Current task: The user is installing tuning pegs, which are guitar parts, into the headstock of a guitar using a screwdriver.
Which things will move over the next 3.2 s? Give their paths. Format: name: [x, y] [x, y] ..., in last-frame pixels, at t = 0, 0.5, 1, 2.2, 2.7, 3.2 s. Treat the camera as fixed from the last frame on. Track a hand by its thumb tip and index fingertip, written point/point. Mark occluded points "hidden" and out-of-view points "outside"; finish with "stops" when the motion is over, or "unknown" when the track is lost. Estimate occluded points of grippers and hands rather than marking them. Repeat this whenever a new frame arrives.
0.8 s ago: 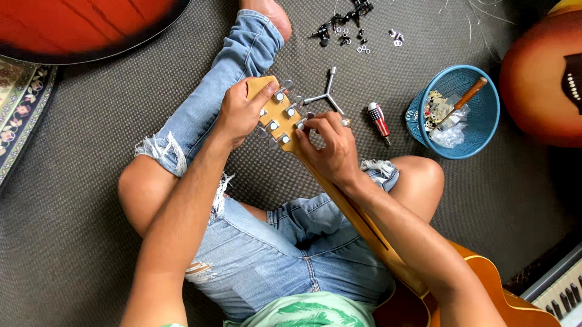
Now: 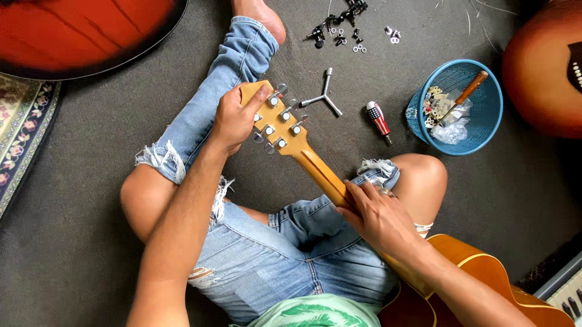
orange acoustic guitar with light wooden neck: [375, 234] [378, 229] [381, 230] [385, 241] [392, 226] [423, 221]
left hand: [268, 87]/[265, 95] [243, 79]/[250, 82] [299, 125]/[252, 111] [269, 102]/[286, 75] [289, 90]/[304, 48] [317, 76]/[337, 28]
right hand: [343, 212]/[345, 182] [344, 212]/[348, 187] [342, 212]/[346, 187] [365, 232]/[371, 196] [372, 219]/[382, 189] [398, 206]/[405, 183]

